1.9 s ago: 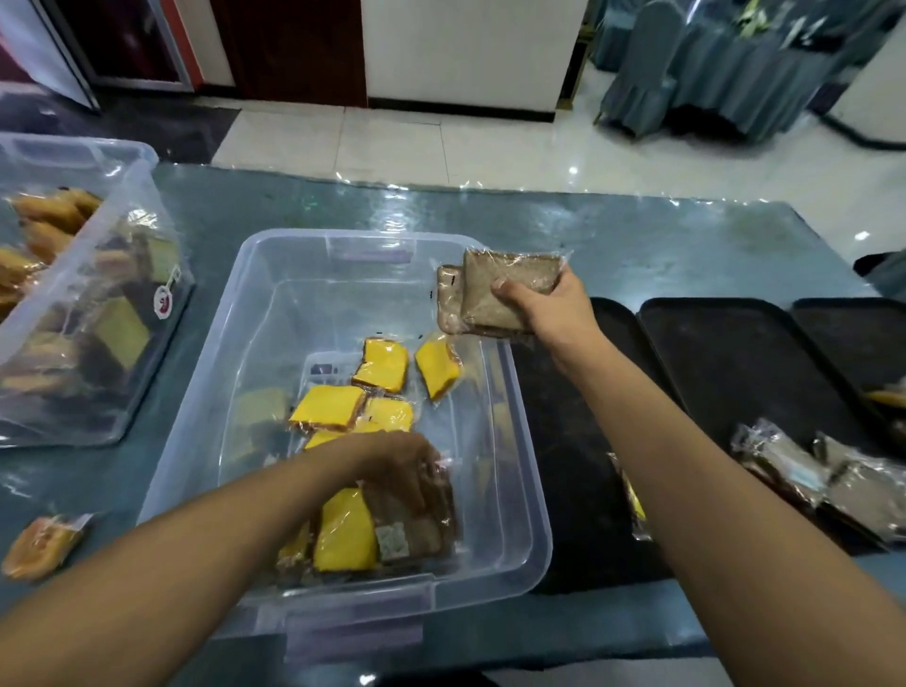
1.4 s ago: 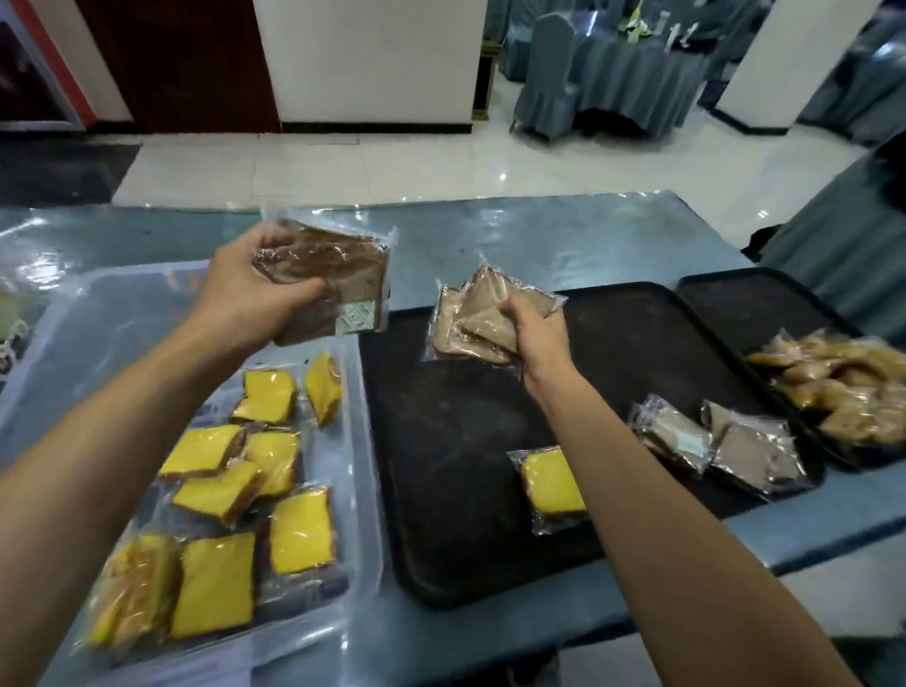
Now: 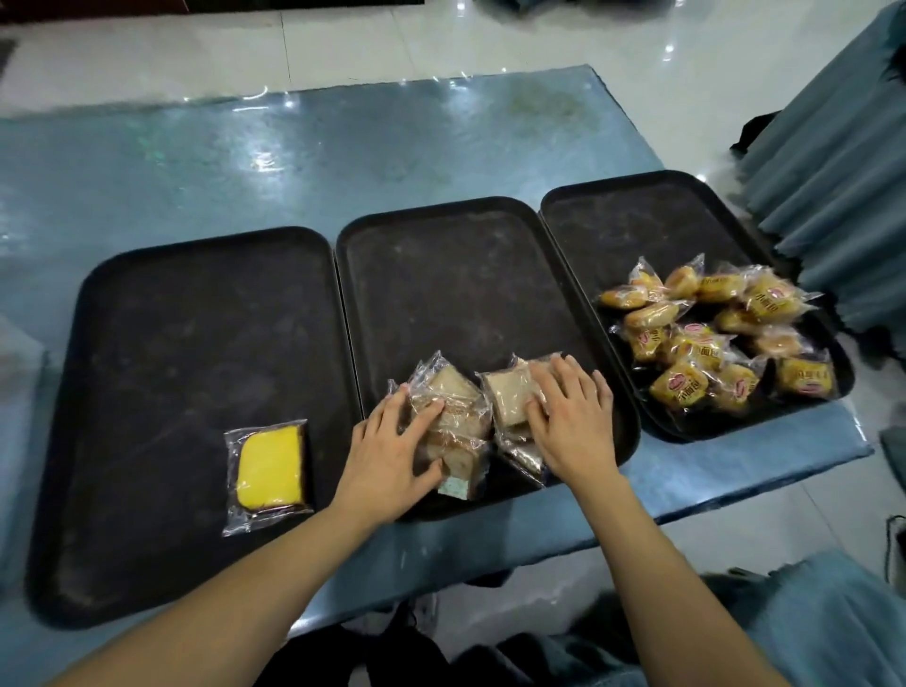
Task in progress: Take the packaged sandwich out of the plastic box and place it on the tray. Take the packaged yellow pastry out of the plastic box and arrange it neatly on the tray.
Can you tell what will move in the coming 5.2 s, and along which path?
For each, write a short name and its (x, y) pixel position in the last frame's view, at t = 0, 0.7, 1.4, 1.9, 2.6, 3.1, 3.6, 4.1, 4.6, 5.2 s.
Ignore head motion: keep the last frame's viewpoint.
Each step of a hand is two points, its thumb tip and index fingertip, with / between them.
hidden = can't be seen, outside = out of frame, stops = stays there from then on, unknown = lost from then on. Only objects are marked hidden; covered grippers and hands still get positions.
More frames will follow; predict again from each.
stack of wrapped brown sandwiches with label: (447, 436) (396, 448) stops
wrapped yellow pastry: outside outside outside outside outside outside outside outside outside (157, 503)
wrapped yellow pastry: hidden hidden hidden hidden outside outside outside outside (190, 393) (233, 448)
wrapped yellow pastry: hidden hidden hidden hidden hidden outside outside outside outside (115, 571)
wrapped yellow pastry: hidden hidden hidden hidden outside outside outside outside (240, 440) (269, 494)
left hand: (445, 462)/(438, 400) (270, 417)/(274, 383) outside outside outside outside outside outside outside (125, 504)/(111, 442)
right hand: (536, 397)/(537, 371) (353, 356)/(346, 322) outside outside outside outside outside outside (201, 382)/(257, 353) (257, 439)/(277, 398)

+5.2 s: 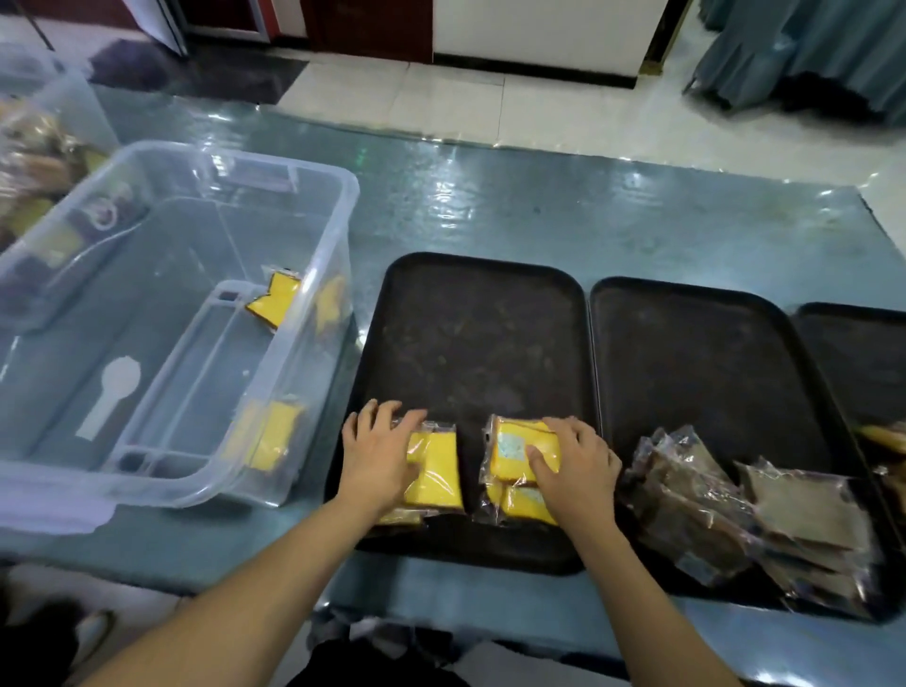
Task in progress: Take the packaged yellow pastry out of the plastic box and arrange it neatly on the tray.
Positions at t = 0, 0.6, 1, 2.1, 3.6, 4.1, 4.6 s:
wrapped yellow pastry: (269, 433) (269, 433) (269, 433) (244, 432) (413, 360) (429, 465) (438, 460)
wrapped yellow pastry: (276, 299) (276, 299) (276, 299) (306, 326) (531, 377) (538, 437) (518, 432)
wrapped yellow pastry: (330, 303) (330, 303) (330, 303) hidden (517, 417) (530, 477) hidden
wrapped yellow pastry: (396, 513) (383, 496) stops
left hand: (418, 460)/(421, 406) (374, 379)/(390, 345) (214, 356)/(236, 337) (220, 421)/(257, 381) (405, 367)/(392, 321) (416, 462)/(396, 417) (428, 516)/(450, 488)
right hand: (531, 448)/(550, 417) (428, 310)/(428, 275) (239, 206)/(236, 181) (298, 280)/(317, 264) (551, 365)/(562, 359) (553, 436)/(585, 403) (501, 411)/(497, 389)

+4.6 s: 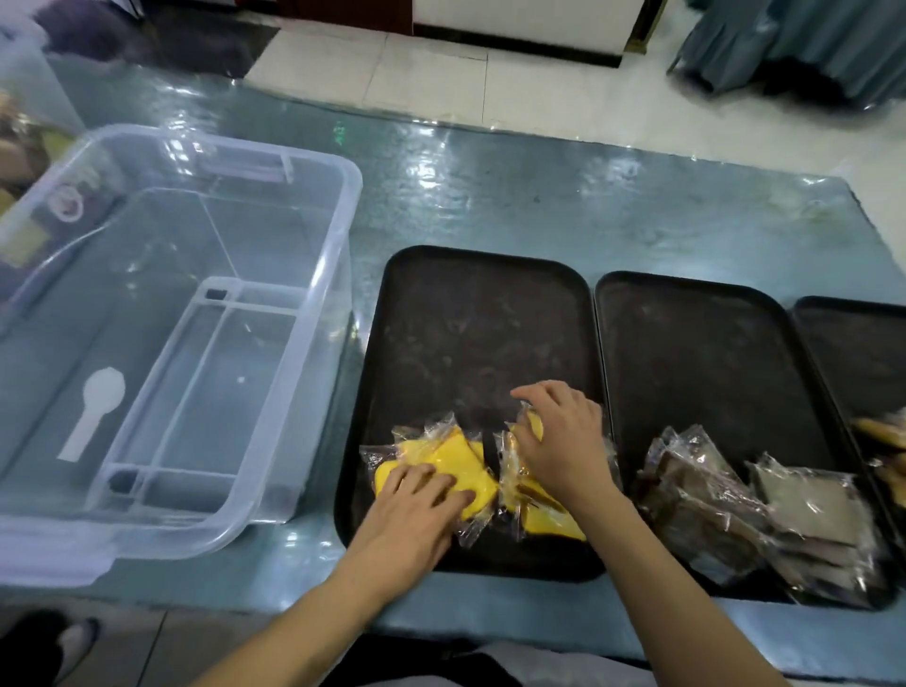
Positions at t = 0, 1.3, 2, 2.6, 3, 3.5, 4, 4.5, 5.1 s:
wrapped yellow pastry: (456, 472) (417, 408) (413, 389) (524, 307) (533, 289) stops
wrapped yellow pastry: (462, 475) (462, 475) (462, 475) (462, 475) (462, 475) (462, 475) (465, 474) (442, 432) (435, 390)
wrapped yellow pastry: (535, 439) (556, 454) stops
left hand: (449, 532)/(470, 501) (396, 439)/(397, 419) (410, 412)/(396, 399) (518, 325)/(510, 306) (526, 324)/(523, 287) (509, 342)/(509, 310) (481, 533)/(473, 495) (393, 458)/(410, 431) (435, 406)/(424, 388)
right hand: (521, 420)/(515, 397) (450, 432)/(446, 417) (428, 398)/(434, 381) (528, 316)/(541, 298) (542, 319)/(557, 284) (539, 321)/(549, 287) (501, 362)/(494, 347) (470, 398)/(464, 403) (452, 392)/(454, 372)

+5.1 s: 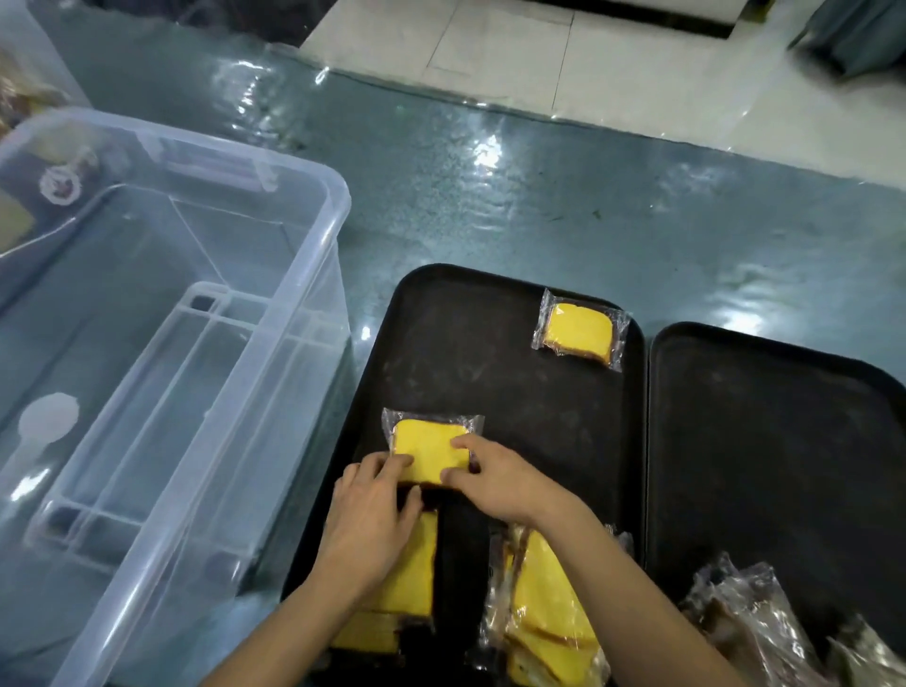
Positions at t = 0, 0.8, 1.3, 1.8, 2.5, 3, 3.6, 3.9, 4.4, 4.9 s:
wrapped yellow pastry: (430, 449) (450, 306) (451, 297) stops
wrapped yellow pastry: (555, 588) (555, 588) (555, 588) (555, 588) (581, 568) (565, 558) (576, 399) (573, 395) (582, 392) (583, 395)
wrapped yellow pastry: (545, 632) (545, 632) (545, 632) (545, 632) (545, 632) (545, 632) (545, 632) (545, 632) (545, 632) (556, 609)
left hand: (418, 485)/(412, 455) (441, 357)/(443, 315) (453, 359)/(457, 321) (532, 571)/(558, 536) (528, 604)/(537, 563) (522, 559)/(517, 498) (545, 420)/(552, 392) (550, 438)/(554, 396) (547, 477)/(559, 439) (540, 624)/(531, 564)
right hand: (442, 472)/(453, 436) (461, 360)/(466, 313) (480, 360)/(483, 312) (610, 502)/(605, 472) (587, 596)/(617, 567) (592, 552)/(596, 517) (597, 429)/(611, 395) (586, 434)/(598, 397) (605, 456)/(613, 420) (650, 616)/(648, 575)

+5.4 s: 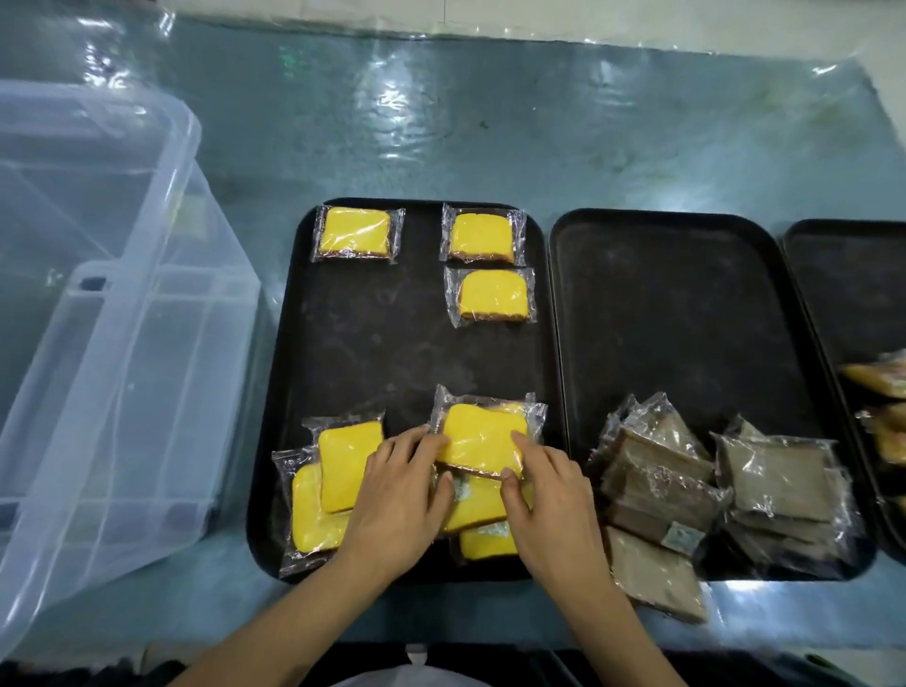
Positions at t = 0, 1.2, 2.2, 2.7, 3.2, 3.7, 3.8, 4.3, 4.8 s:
wrapped yellow pastry: (483, 438) (349, 298) stops
wrapped yellow pastry: (350, 462) (350, 462) (354, 462) (338, 431) (335, 373) (331, 361) stops
wrapped yellow pastry: (476, 500) (476, 500) (476, 500) (476, 500) (476, 500) (476, 500) (476, 500) (471, 492) (477, 465)
left hand: (449, 472)/(448, 439) (353, 346)/(349, 309) (313, 526)/(319, 478) (317, 471)/(307, 431) (336, 427)/(335, 384) (348, 418)/(348, 381) (381, 433)/(387, 398) (454, 533)/(459, 467) (455, 471)/(443, 449)
right hand: (507, 474)/(514, 433) (369, 344)/(370, 302) (370, 444)/(367, 407) (360, 438)/(368, 391) (357, 415)/(357, 372) (396, 399)/(394, 363) (454, 401)/(451, 370) (505, 486)/(514, 484) (548, 428)/(516, 451)

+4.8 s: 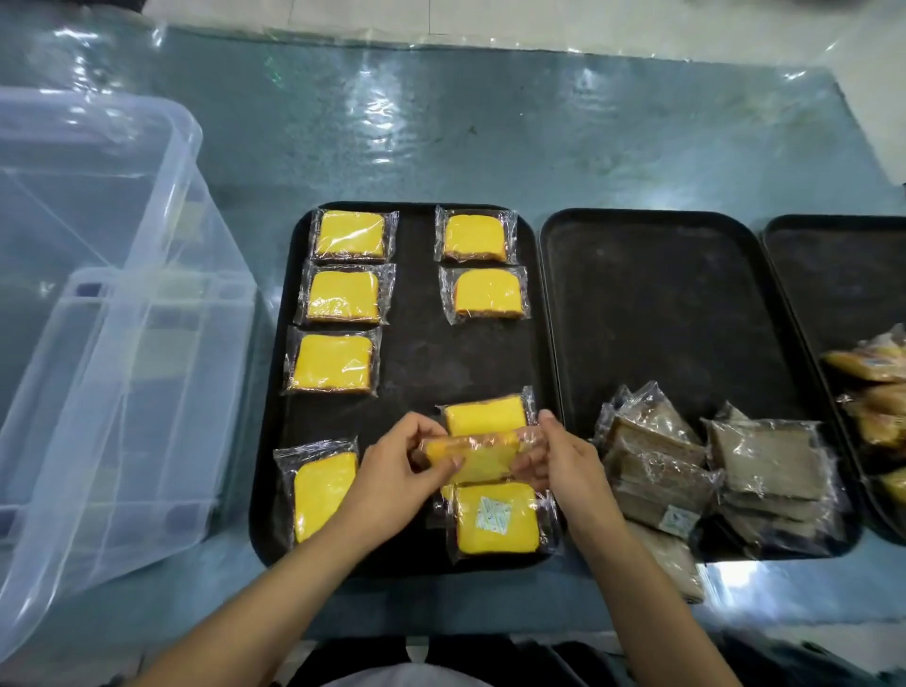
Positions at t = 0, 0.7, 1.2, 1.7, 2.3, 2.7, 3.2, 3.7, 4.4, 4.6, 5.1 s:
wrapped yellow pastry: (478, 453) (482, 432) (488, 352) (494, 357) stops
wrapped yellow pastry: (324, 493) (324, 493) (324, 493) (324, 493) (320, 501) (322, 449) (327, 436) stops
wrapped yellow pastry: (486, 416) (486, 416) (486, 416) (486, 416) (486, 416) (486, 416) (481, 423) (475, 436) (469, 450) (463, 447) (328, 519)
wrapped yellow pastry with label: (495, 518) (495, 518) (495, 518) (495, 518) (495, 518) (495, 518) (495, 518) (538, 517) (550, 513) stops
left hand: (457, 461)/(445, 440) (442, 448)/(441, 422) (462, 382)/(450, 348) (437, 411)/(443, 378) (328, 572)/(325, 531) (323, 489)/(308, 448) (325, 481)/(310, 433) (436, 435)/(448, 395) (452, 456)/(452, 417) (446, 457)/(451, 421) (299, 548)/(294, 524)
right hand: (545, 417)/(515, 441) (518, 444)/(520, 426) (520, 364)/(530, 345) (504, 387)/(498, 359) (361, 487)/(325, 455) (381, 528)/(372, 468) (431, 449)/(457, 418) (463, 500)/(450, 470) (492, 482)/(501, 456) (476, 480)/(488, 440) (362, 551)/(344, 500)

